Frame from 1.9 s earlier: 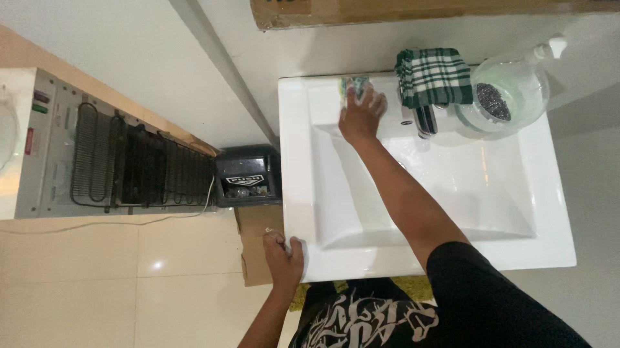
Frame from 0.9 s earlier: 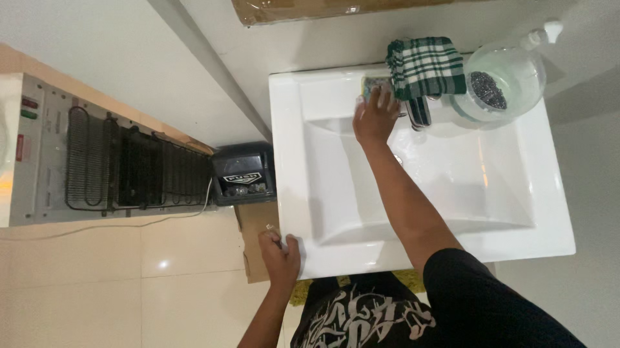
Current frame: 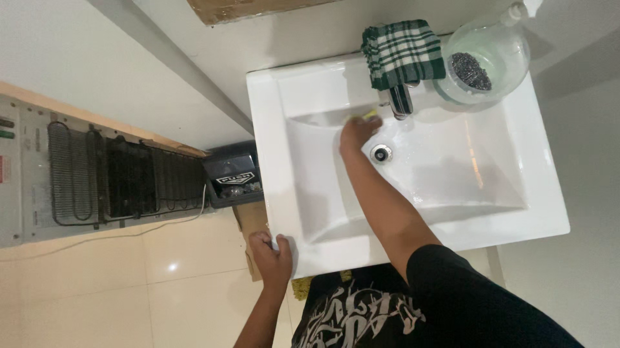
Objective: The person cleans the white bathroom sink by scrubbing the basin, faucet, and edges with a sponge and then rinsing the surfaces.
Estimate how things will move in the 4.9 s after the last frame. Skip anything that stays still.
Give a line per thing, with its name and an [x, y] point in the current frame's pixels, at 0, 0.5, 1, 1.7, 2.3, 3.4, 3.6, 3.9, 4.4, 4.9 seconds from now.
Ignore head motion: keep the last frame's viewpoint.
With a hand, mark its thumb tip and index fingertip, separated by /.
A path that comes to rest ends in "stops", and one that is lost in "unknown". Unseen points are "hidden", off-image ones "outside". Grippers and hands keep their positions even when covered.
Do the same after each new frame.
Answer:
yellow and green sponge: [369, 118] [330, 121] [260, 82] [279, 86] [305, 79] [356, 69] [365, 68] [357, 91] [310, 72] [350, 64]
left hand: [280, 236]/[270, 238] [307, 204]/[291, 198] [264, 95]/[254, 88] [313, 103]/[285, 74] [336, 93]/[311, 67] [364, 74]/[369, 66] [358, 77]/[361, 60] [357, 110]/[364, 95] [315, 89]/[307, 76] [346, 76]/[351, 70]
right hand: [358, 120]/[375, 115] [335, 127]/[340, 110] [420, 164]/[421, 152] [458, 199]/[463, 188] [452, 202]/[457, 194] [456, 202]/[458, 196] stops

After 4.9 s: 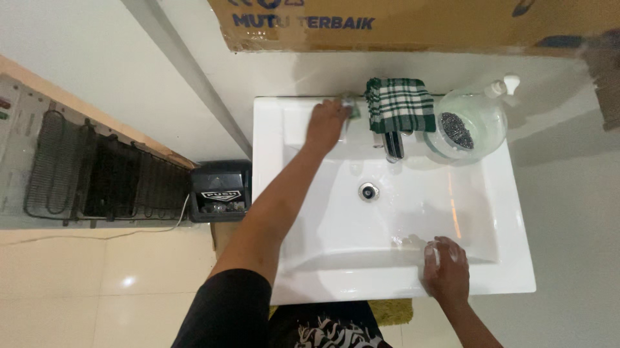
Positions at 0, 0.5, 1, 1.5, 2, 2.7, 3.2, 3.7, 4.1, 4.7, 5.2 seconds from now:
yellow and green sponge: [347, 107] [301, 110] [265, 123] [258, 126] [263, 156] [264, 161] [266, 203] [262, 232] [262, 124] [265, 198] [262, 277]
left hand: [341, 117]/[347, 113] [300, 122]/[301, 106] [272, 130]/[261, 117] [258, 124]/[253, 123] [258, 148]/[258, 150] [262, 154]/[257, 156] [266, 201]/[259, 199] [259, 226]/[256, 225] [258, 118]/[251, 118] [260, 195]/[258, 194] [257, 276]/[256, 274]
right hand: [429, 250]/[432, 243] [430, 247]/[432, 243] [432, 245]/[433, 241] [431, 242]/[434, 240] [434, 241]/[436, 240] [430, 249]/[436, 241] [431, 243]/[437, 234] [434, 244]/[436, 240] [433, 236]/[439, 236] [432, 245]/[440, 245] [429, 241]/[436, 244]

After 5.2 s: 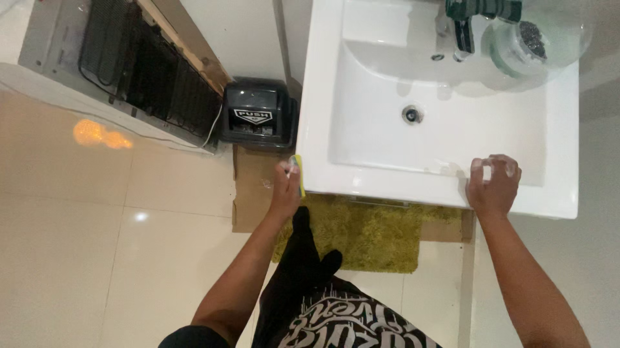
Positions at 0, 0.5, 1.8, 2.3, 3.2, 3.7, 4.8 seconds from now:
yellow and green sponge: [298, 175] [314, 58] [300, 174] [311, 86] [310, 83] [297, 168] [315, 27]
left hand: [295, 171]/[292, 173] [312, 52]/[306, 53] [298, 170]/[296, 170] [308, 79]/[306, 86] [307, 75]/[302, 79] [296, 161]/[291, 163] [314, 16]/[307, 21]

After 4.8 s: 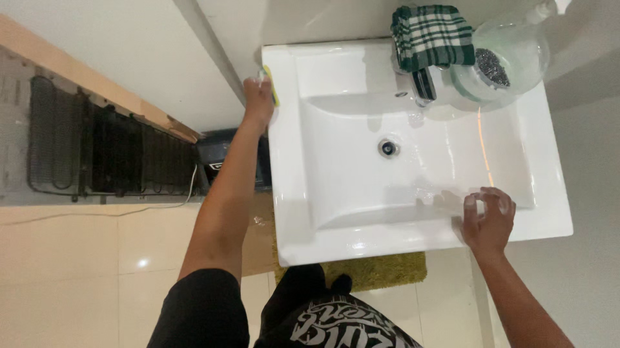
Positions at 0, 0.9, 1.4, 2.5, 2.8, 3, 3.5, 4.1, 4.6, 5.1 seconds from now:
yellow and green sponge: [269, 85] [297, 265] [345, 270] [295, 268] [421, 250] [372, 260] [356, 257] [285, 269] [413, 253] [329, 250]
left hand: [265, 77]/[261, 80] [294, 266]/[292, 263] [335, 279]/[337, 277] [255, 215]/[253, 214] [256, 216]/[255, 216] [256, 216]/[254, 215] [252, 217]/[261, 222] [250, 216]/[263, 222] [250, 220]/[265, 225] [248, 214]/[261, 218]
right hand: [469, 199]/[474, 200] [480, 243]/[479, 237] [351, 272]/[342, 269] [300, 267]/[308, 257] [417, 252]/[421, 254] [372, 263]/[380, 258] [362, 257]/[364, 248] [288, 267]/[293, 261] [413, 257]/[418, 260] [331, 254]/[338, 250]

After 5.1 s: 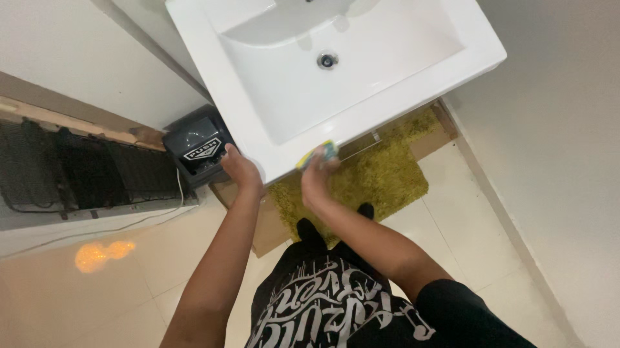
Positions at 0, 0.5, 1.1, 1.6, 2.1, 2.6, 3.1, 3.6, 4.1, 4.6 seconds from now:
yellow and green sponge: [318, 154] [504, 58] [476, 38] [420, 83] [312, 124] [471, 49] [468, 39] outside outside [431, 23]
left hand: [228, 143]/[244, 148] [220, 140]/[236, 148] [211, 148]/[217, 153] [202, 158]/[207, 164] [212, 138]/[214, 145] [220, 133]/[218, 143] [221, 130]/[218, 144] [216, 137]/[217, 157] [217, 132]/[215, 154] [228, 125]/[222, 136]
right hand: [320, 152]/[328, 154] [495, 57]/[507, 77] [473, 42]/[492, 36] [421, 92]/[428, 77] [313, 133]/[309, 119] [467, 54]/[482, 47] [470, 43]/[471, 40] outside outside [447, 34]/[427, 25]

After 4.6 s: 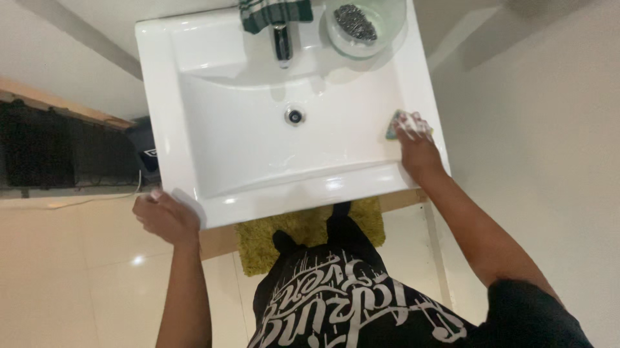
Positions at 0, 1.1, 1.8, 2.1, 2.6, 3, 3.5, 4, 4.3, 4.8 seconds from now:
yellow and green sponge: [397, 126] [238, 206] [306, 157] [331, 129] [267, 159] [246, 137] [287, 167] [286, 163] [210, 164] [226, 177]
left hand: [158, 191]/[152, 196] [139, 237]/[146, 230] [187, 165]/[173, 165] [180, 168]/[172, 166] [175, 171]/[166, 169] [174, 169]/[168, 170] [167, 177]/[163, 173] [146, 207]/[150, 195] [152, 215]/[154, 203] [229, 190]/[213, 164]
right hand: [409, 142]/[394, 126] [250, 218]/[235, 206] [307, 157]/[308, 155] [337, 127]/[339, 118] [279, 166]/[270, 159] [262, 149]/[251, 137] [288, 173]/[283, 167] [292, 169]/[293, 168] [222, 179]/[218, 166] [252, 179]/[247, 160]

